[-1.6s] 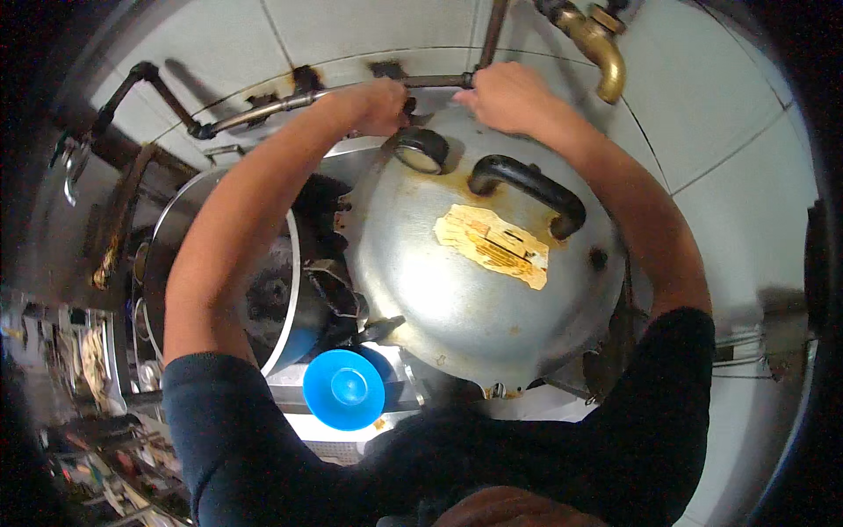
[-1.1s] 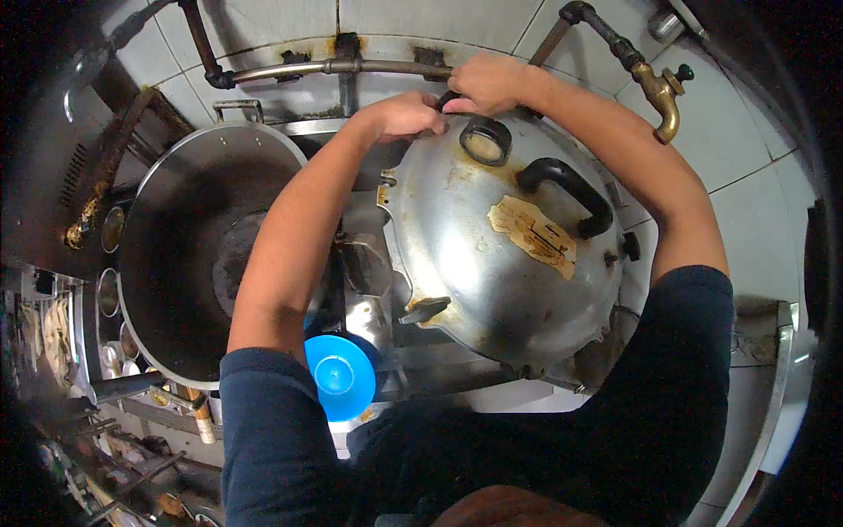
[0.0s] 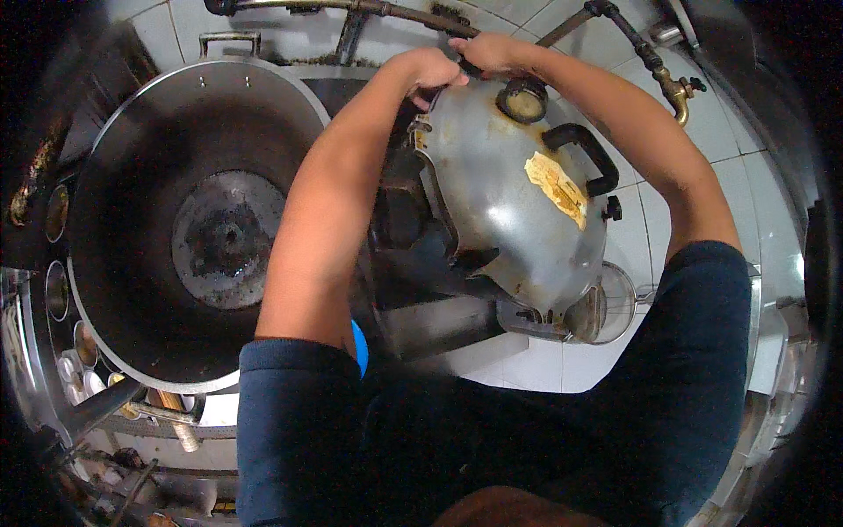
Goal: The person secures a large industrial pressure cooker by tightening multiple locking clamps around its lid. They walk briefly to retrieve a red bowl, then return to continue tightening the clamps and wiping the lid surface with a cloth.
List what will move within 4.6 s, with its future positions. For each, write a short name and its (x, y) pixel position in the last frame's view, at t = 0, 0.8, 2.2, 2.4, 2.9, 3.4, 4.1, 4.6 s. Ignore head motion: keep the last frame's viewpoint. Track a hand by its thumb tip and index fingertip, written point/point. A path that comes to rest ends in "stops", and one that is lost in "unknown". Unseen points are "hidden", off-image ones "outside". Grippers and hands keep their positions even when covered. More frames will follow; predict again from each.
black wing nut knob: (468, 66) (479, 80) (470, 64) hidden hidden hidden hidden (477, 56)
black wing nut knob: hidden (535, 62) hidden (531, 80) (535, 78) (532, 80) (539, 76) (542, 77)
left hand: (469, 82)/(457, 85) (470, 70)/(452, 59) (462, 70)/(432, 59) (453, 70)/(441, 65) (430, 72)/(435, 67) (464, 69)/(436, 57) (463, 68)/(443, 53) (475, 20)/outside
right hand: (447, 41)/(472, 69) (519, 57)/(520, 55) (522, 72)/(521, 80) (514, 65)/(523, 86) (533, 86)/(522, 65) (529, 93)/(527, 70) (521, 81)/(538, 80) (610, 91)/(606, 86)

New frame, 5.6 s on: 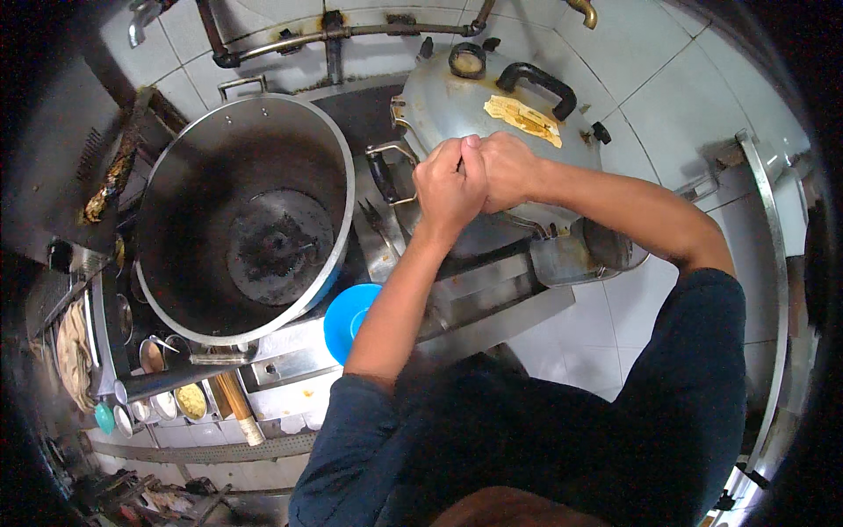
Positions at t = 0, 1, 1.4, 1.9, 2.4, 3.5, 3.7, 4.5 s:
black wing nut knob: hidden (469, 175) (467, 179) (467, 179) (467, 179) (471, 169) (450, 155) (431, 152)
left hand: (471, 141)/(473, 147) (474, 152)/(466, 162) (624, 118)/(606, 114) (629, 158)/(610, 147) (620, 149)/(598, 133) (465, 160)/(457, 182) (446, 151)/(436, 171) (422, 135)/(417, 160)
right hand: (477, 190)/(475, 177) (593, 131)/(593, 136) (583, 135)/(584, 131) (584, 152)/(586, 143) (577, 140)/(583, 127) (591, 103)/(600, 122) (594, 115)/(603, 131) (598, 119)/(596, 132)

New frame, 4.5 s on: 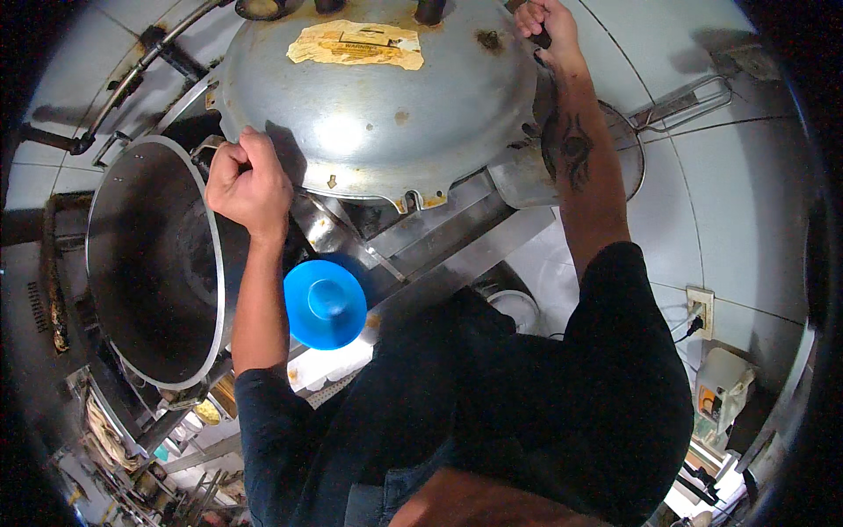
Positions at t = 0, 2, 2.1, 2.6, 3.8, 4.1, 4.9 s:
left hand: (248, 131)/(255, 161) (287, 151)/(267, 159) (295, 150)/(281, 150) (242, 182)/(234, 174) (326, 500)/(321, 499) (298, 508)/(300, 504) (306, 481)/(312, 477)
right hand: outside/(538, 17) (255, 194)/(240, 175) (244, 208)/(230, 195) (309, 177)/(291, 167) (298, 471)/(295, 461) (288, 482)/(282, 469) outside

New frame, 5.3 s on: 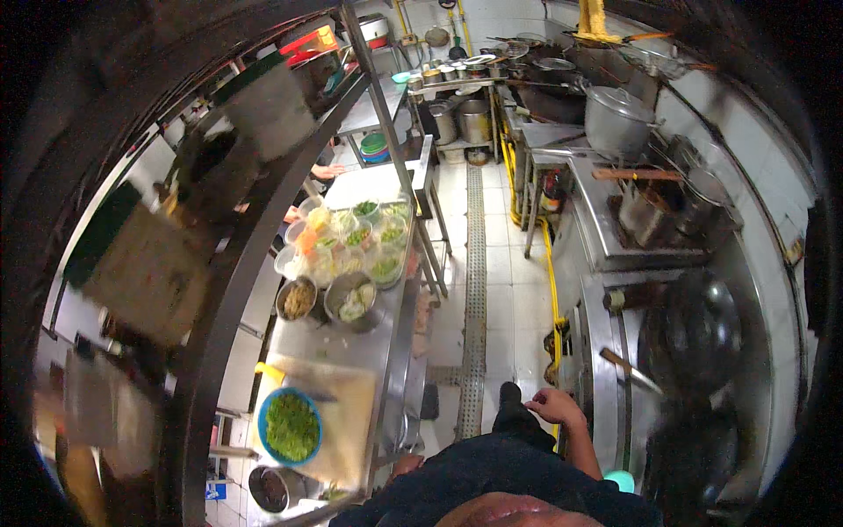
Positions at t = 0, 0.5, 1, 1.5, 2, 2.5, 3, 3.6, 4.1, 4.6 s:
black wing nut knob with brass insert: hidden hidden hidden hidden hidden hidden (328, 84) (438, 149) (483, 280) (493, 425)
small metal clamp bolt: hidden hidden hidden hidden hidden hidden hidden (303, 63) (343, 134) (476, 374)
left hand: (421, 455)/(420, 457) (431, 345)/(430, 349) (423, 232)/(419, 237) (296, 88)/(283, 89) (311, 138)/(265, 137) (337, 103)/(295, 97) (341, 85)/(318, 86) (438, 141)/(427, 155) (487, 272)/(482, 292) (504, 416)/(497, 434)
right hand: (524, 404)/(535, 402) (456, 173)/(459, 174) (425, 62)/(426, 65) (405, 88)/(406, 89) (401, 94)/(399, 95) (339, 60)/(336, 59) (270, 102)/(264, 110) (283, 58)/(272, 66) (413, 95)/(406, 96) (476, 362)/(468, 373)

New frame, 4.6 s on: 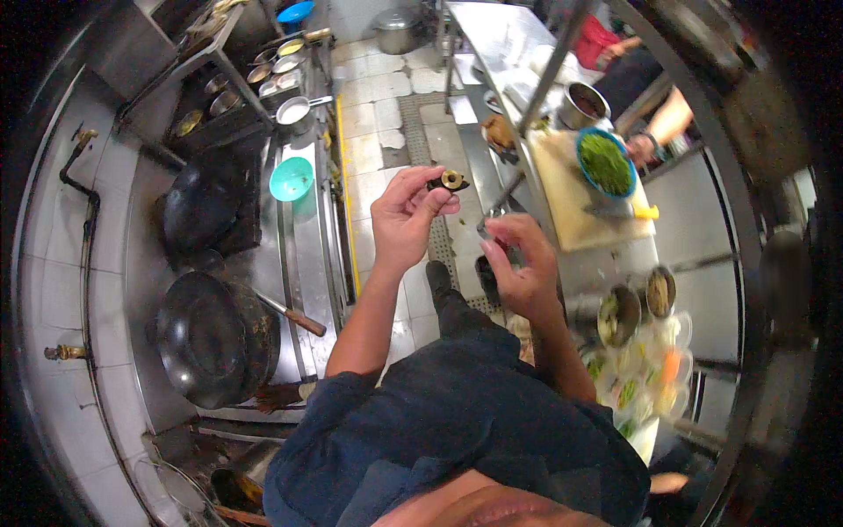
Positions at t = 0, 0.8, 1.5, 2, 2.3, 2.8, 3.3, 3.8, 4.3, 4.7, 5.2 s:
black wing nut knob with brass insert: (449, 180) (410, 21) outside outside outside outside outside outside stops
small metal clamp bolt: (485, 229) hidden hidden hidden outside outside outside outside outside outside hidden
left hand: (441, 193)/(442, 173) (359, 93)/(359, 102) outside outside outside outside stops
right hand: (488, 245)/(494, 226) (367, 94)/(361, 89) outside outside outside outside outside outside stops

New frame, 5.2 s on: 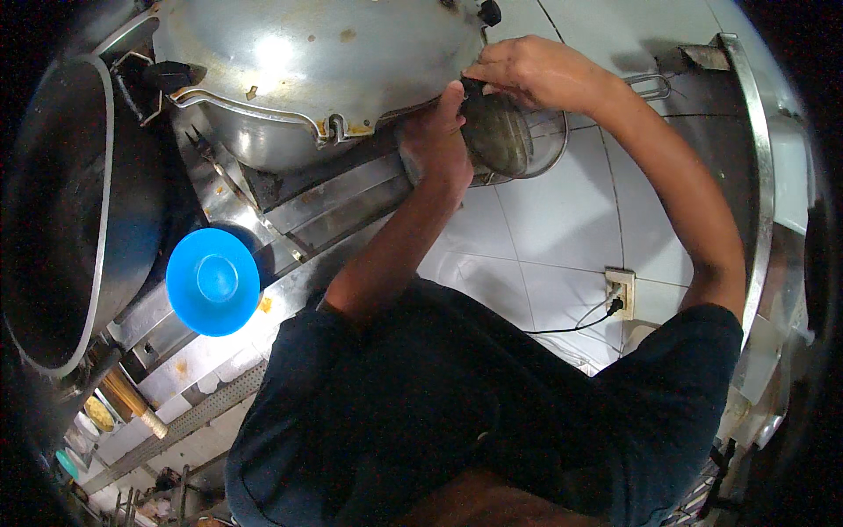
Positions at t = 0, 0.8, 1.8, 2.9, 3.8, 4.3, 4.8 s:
black wing nut knob with brass insert: (473, 87) (482, 85) (475, 86) (473, 87) (485, 76) (446, 65) (395, 82)
small metal clamp bolt: hidden hidden hidden hidden hidden (337, 146) (332, 129)
left hand: (455, 91)/(442, 87) (453, 87)/(439, 92) (459, 88)/(455, 101) (464, 92)/(458, 103) (454, 110)/(453, 113) (351, 161)/(335, 146) (339, 142)/(316, 135)
right hand: (501, 83)/(474, 71) (475, 69)/(491, 78) (471, 73)/(484, 79) (478, 71)/(492, 76) (478, 77)/(498, 88) (453, 83)/(453, 68) (400, 98)/(406, 88)

